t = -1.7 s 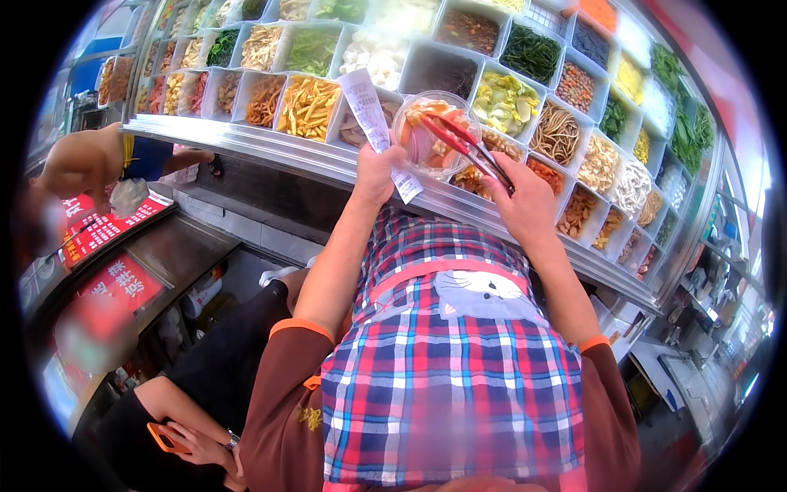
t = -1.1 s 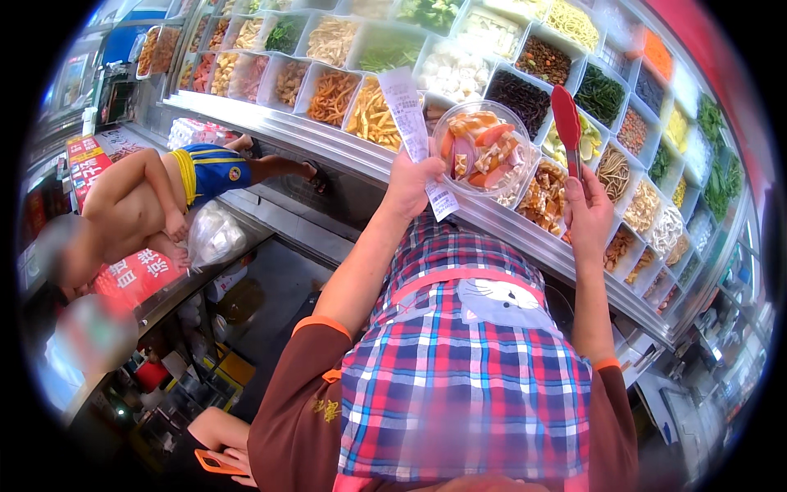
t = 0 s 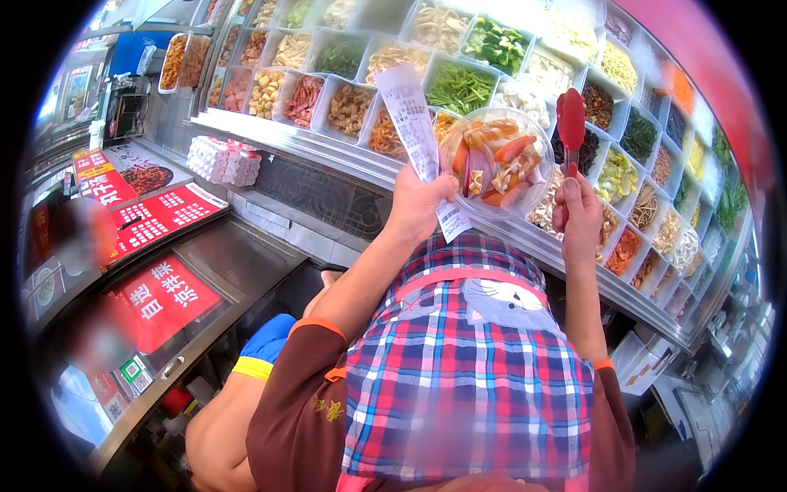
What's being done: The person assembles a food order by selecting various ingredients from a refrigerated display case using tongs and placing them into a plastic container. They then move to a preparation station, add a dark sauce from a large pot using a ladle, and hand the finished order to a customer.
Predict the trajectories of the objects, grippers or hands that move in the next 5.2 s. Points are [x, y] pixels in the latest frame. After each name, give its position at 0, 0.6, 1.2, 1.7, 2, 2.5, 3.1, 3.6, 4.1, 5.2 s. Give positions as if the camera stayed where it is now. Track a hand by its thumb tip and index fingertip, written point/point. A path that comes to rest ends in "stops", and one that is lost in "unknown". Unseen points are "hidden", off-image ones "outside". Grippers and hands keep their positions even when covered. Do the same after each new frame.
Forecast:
clear round plastic food container: [496, 162] [476, 153] [569, 148] [641, 207] [662, 234] [685, 258] [678, 251] [669, 240] [657, 226] [634, 206]
long paper order receipt: [419, 145] [402, 131] [520, 115] [623, 179] [652, 213] [681, 248] [672, 239] [660, 222] [643, 206] [612, 182]
red-tipped tongs: [572, 145] [540, 128] [619, 207] [678, 290] [678, 277] [677, 270] [676, 268] [675, 267] [670, 258] [650, 256]
left hand: [456, 182]/[448, 169] [434, 172]/[426, 161] [532, 152]/[528, 134] [619, 205]/[618, 191] [650, 236]/[651, 222] [677, 266]/[678, 255] [668, 259]/[669, 247] [658, 245]/[658, 233] [644, 231]/[644, 218] [615, 208]/[617, 196]
right hand: [572, 178]/[564, 168] [542, 160]/[533, 153] [611, 231]/[606, 221] [666, 300]/[665, 304] [675, 278]/[667, 293] [673, 276]/[668, 285] [670, 273]/[666, 281] [670, 274]/[665, 284] [666, 270]/[665, 273] [649, 270]/[654, 272]

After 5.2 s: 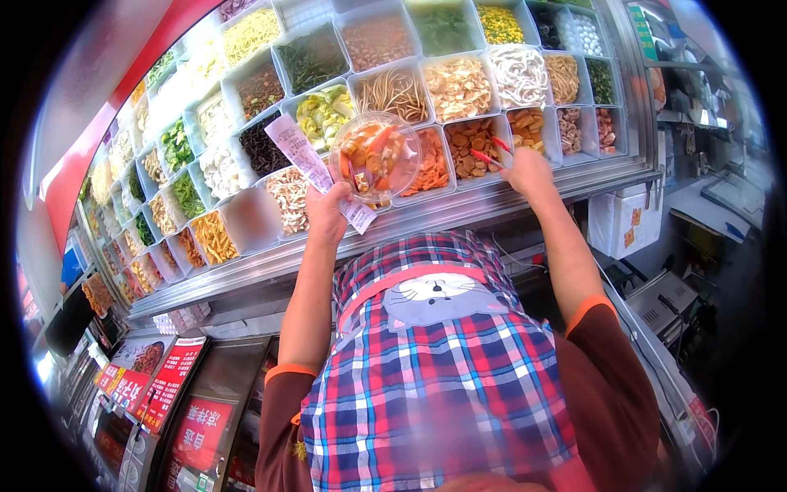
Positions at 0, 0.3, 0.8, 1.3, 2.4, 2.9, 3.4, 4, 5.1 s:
clear round plastic food container: [376, 156] [381, 161] [389, 154] [356, 170] [214, 262] [181, 290] [166, 286] [124, 270] [119, 254]
long paper order receipt: [317, 172] [325, 175] [333, 157] [300, 183] [197, 279] [172, 311] [160, 299] [128, 283] [127, 267]
red-tipped tongs: [496, 155] [496, 153] [494, 164] [489, 149] [256, 270] [201, 247] [165, 256] [98, 246] [96, 235]
left hand: [348, 187]/[340, 174] [355, 189]/[346, 179] [360, 176]/[353, 168] [329, 199]/[322, 189] [215, 285]/[208, 280] [189, 313]/[184, 312] [173, 306]/[169, 303] [132, 283]/[131, 282] [127, 264]/[127, 264]
right hand: [504, 172]/[518, 166] [507, 168]/[515, 163] [504, 183]/[505, 181] [495, 166]/[501, 175] [269, 307]/[272, 267] [220, 283]/[216, 244] [176, 286]/[174, 255] [101, 254]/[96, 239] [95, 236]/[95, 230]

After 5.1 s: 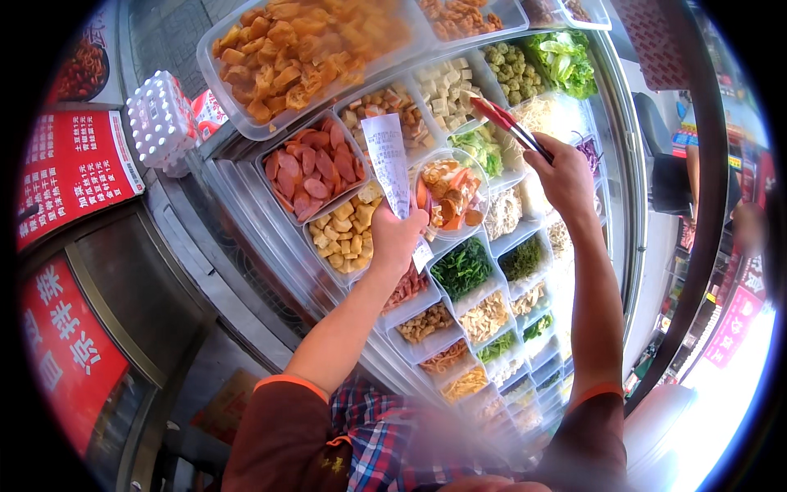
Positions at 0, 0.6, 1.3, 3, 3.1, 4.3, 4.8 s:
clear round plastic food container: [449, 193] [441, 179] [448, 187] outside outside outside outside
long paper order receipt: [395, 188] [381, 183] [387, 182] outside outside outside outside
red-tipped tongs: [514, 127] [532, 166] [469, 99] hidden hidden hidden hidden
left hand: [423, 216]/[417, 207] [415, 210]/[408, 196] [420, 212]/[413, 197] outside outside outside outside
right hand: [530, 154]/[531, 144] [544, 199]/[549, 180] [496, 111]/[496, 106] outside outside outside outside

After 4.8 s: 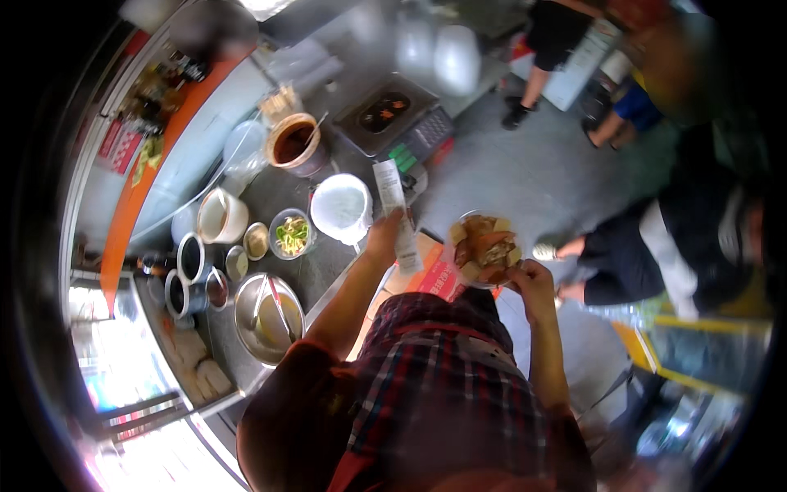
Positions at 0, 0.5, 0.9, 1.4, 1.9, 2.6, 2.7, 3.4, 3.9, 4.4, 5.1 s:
clear round plastic food container: [484, 250] [532, 114] [529, 33] [508, 1] outside outside outside outside outside outside hidden
long paper order receipt: [397, 215] [370, 145] [373, 112] hidden hidden hidden hidden hidden hidden hidden hidden
dark cloth: hidden [465, 44] [465, 44] [465, 44] [465, 44] [505, 10] [506, 1] [459, 20] [484, 21] hidden hidden
left hand: [399, 214]/[406, 218] [360, 146]/[357, 148] [374, 109]/[357, 110] outside [449, 14]/[445, 8] outside outside [424, 10]/[422, 14] [469, 10]/[466, 11] [612, 81]/[614, 84] [686, 358]/[685, 357]
right hand: [511, 273]/[514, 279] [550, 137]/[550, 139] [549, 46]/[551, 49] [513, 13]/[514, 15] [536, 59]/[535, 60] outside outside [468, 21]/[467, 21] [530, 60]/[529, 62] [610, 187]/[610, 193] [613, 372]/[610, 374]

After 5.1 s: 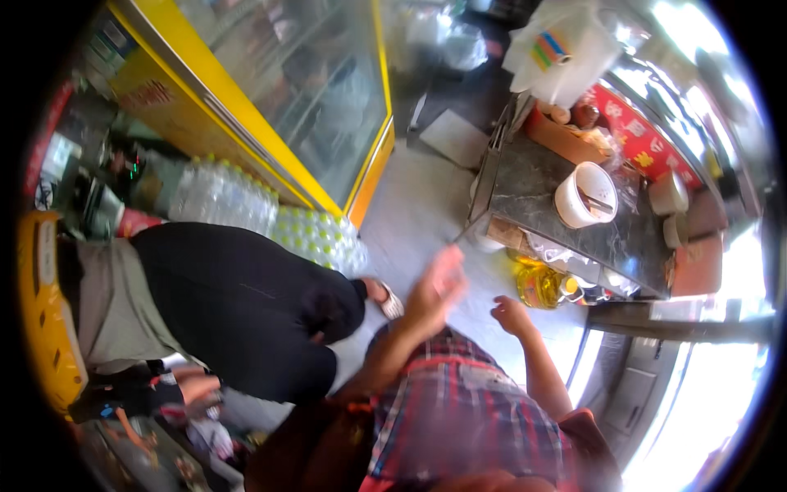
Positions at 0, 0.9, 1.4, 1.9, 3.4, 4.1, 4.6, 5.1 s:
glass refrigerator door: [295, 86] [375, 6] [537, 70] [537, 70] [537, 70] [537, 70] hidden hidden
large steel sauce pot: hidden [345, 94] [345, 94] [369, 54] [407, 155] [483, 277] [399, 336] [262, 380]
translucent plastic bag: hidden [348, 102] [348, 102] [374, 69] [391, 166] [463, 279] [399, 293] [265, 331]
left hand: [457, 280]/[450, 252] [361, 169]/[361, 169] [353, 139]/[356, 144] [350, 21]/[348, 30] [387, 135]/[375, 143] [458, 323]/[447, 317] [397, 418]/[396, 406] [266, 435]/[271, 430]
right hand: [492, 316]/[494, 305] [455, 190]/[446, 180] [480, 195]/[488, 193] outside [471, 89]/[463, 95] [533, 200]/[531, 207] [364, 311]/[374, 310] [226, 375]/[235, 375]

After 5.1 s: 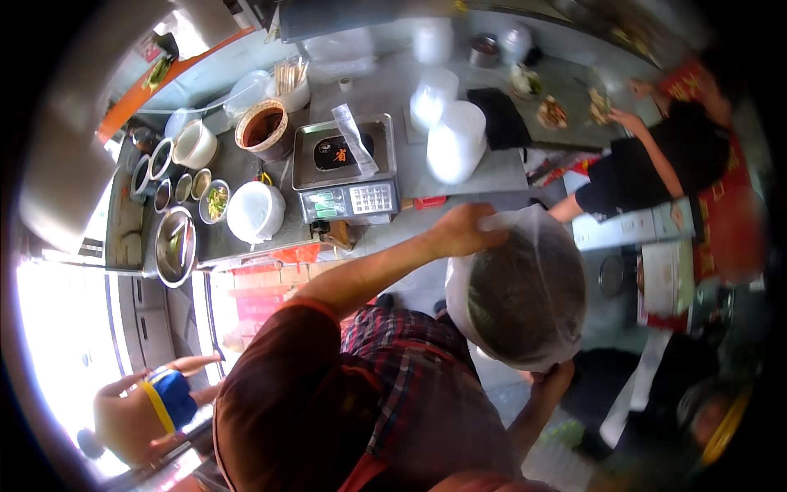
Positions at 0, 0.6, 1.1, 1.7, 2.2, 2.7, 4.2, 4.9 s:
clear round plastic food container: [552, 114] [552, 114] [552, 114] [552, 114] [552, 114] [552, 114] [533, 137] [520, 143]
large steel sauce pot: [519, 289] [545, 122] [523, 109] [536, 61] stops
translucent plastic bag: [521, 285] [547, 119] [527, 105] [532, 49] [458, 56] [417, 83] [494, 30] [494, 30]
left hand: [503, 239]/[491, 222] [535, 73]/[516, 70] [502, 65]/[491, 62] [523, 73]/[504, 56] [438, 47]/[427, 45] [383, 74]/[367, 79] [537, 92]/[517, 96] [529, 83]/[513, 90]
right hand: [567, 345]/[556, 352] [591, 165]/[586, 173] [565, 141]/[559, 145] [524, 56]/[520, 53] [572, 101]/[569, 87] [573, 127]/[571, 125] [575, 96]/[572, 97] [518, 56]/[506, 50]

